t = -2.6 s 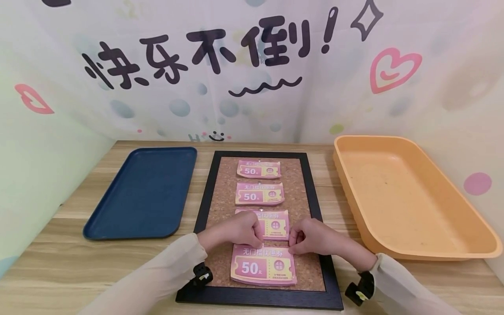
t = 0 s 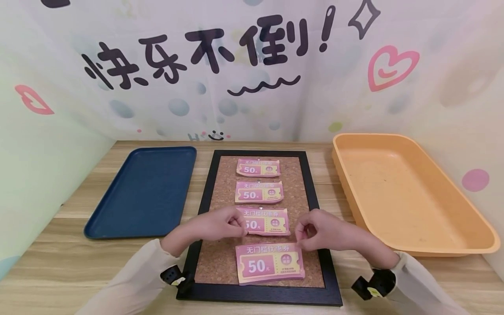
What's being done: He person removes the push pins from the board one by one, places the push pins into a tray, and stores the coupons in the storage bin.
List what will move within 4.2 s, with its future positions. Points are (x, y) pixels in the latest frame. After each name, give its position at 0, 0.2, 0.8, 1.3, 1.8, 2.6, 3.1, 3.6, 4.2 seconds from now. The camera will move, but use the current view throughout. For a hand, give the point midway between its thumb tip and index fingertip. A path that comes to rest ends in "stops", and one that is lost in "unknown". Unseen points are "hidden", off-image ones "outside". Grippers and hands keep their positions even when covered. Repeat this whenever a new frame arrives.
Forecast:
pink and yellow coupon: (270, 263) (272, 258) (291, 224) (319, 204) (338, 191) (363, 169) (378, 162) (392, 159) (390, 168)
small white push pin: (247, 234) (240, 230) (228, 222) (214, 214) (198, 205) (171, 193) (160, 189) (151, 188) (148, 190)
left hand: (244, 234) (239, 231) (225, 221) (212, 213) (195, 206) (169, 196) (159, 190) (149, 192) (142, 194)
right hand: (299, 243) (302, 240) (324, 218) (353, 198) (374, 185) (399, 163) (413, 157) (422, 157) (415, 163)

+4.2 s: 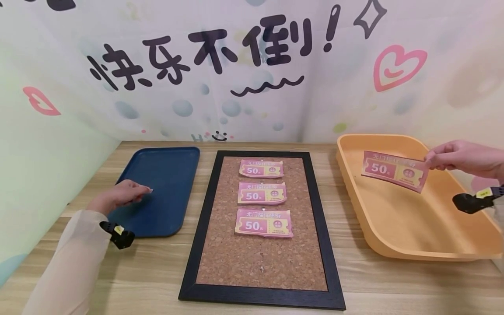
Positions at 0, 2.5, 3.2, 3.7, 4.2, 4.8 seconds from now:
pink and yellow coupon: (395, 171) (385, 199) stops
left hand: (145, 194) (148, 199) (147, 199) (154, 194) (185, 188) (226, 198)
right hand: (422, 165) (404, 193) (403, 185) (385, 170) (350, 179) (307, 197)

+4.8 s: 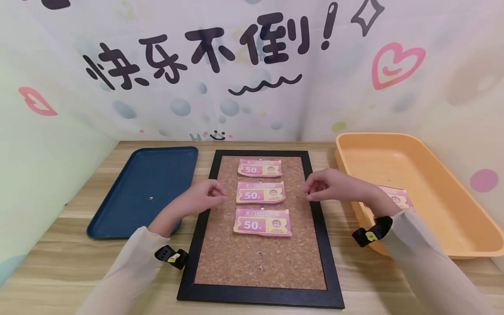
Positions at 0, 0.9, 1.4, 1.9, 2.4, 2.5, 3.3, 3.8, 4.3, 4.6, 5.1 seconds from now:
left hand: (225, 198) (260, 206) stops
right hand: (306, 195) (287, 208) stops

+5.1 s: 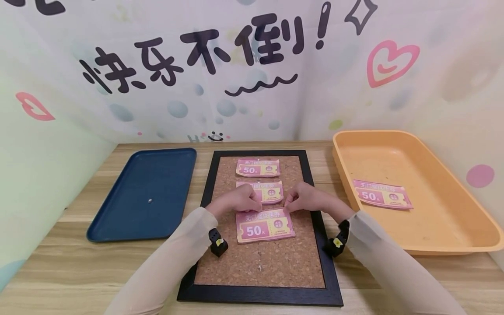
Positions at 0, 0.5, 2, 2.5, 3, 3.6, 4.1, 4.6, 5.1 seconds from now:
pink and yellow coupon: (265, 226) (267, 225) (295, 194) (326, 181) (350, 167) (378, 160) (390, 161) (395, 167) (385, 174)
small white push pin: hidden (254, 209) (218, 198) (204, 197) (189, 194) (169, 190) (149, 190) (143, 194) (143, 198)
left hand: (257, 210) (252, 209) (212, 199) (197, 198) (187, 194) (162, 195) (142, 194) (136, 197) (138, 201)
right hand: (285, 209) (288, 209) (320, 183) (353, 168) (382, 156) (408, 147) (416, 148) (420, 157) (411, 164)

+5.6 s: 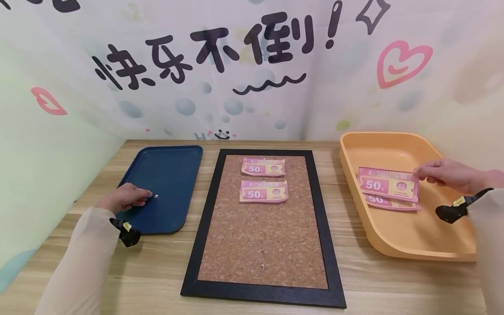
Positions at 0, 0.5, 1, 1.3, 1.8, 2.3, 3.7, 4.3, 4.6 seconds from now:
left hand: (150, 199) (151, 199) (151, 200) (150, 200) (147, 194) (174, 183) (249, 182) (261, 182) (262, 181)
right hand: (412, 175) (408, 183) (406, 185) (407, 181) (399, 165) (368, 159) (286, 177) (284, 181) (284, 182)

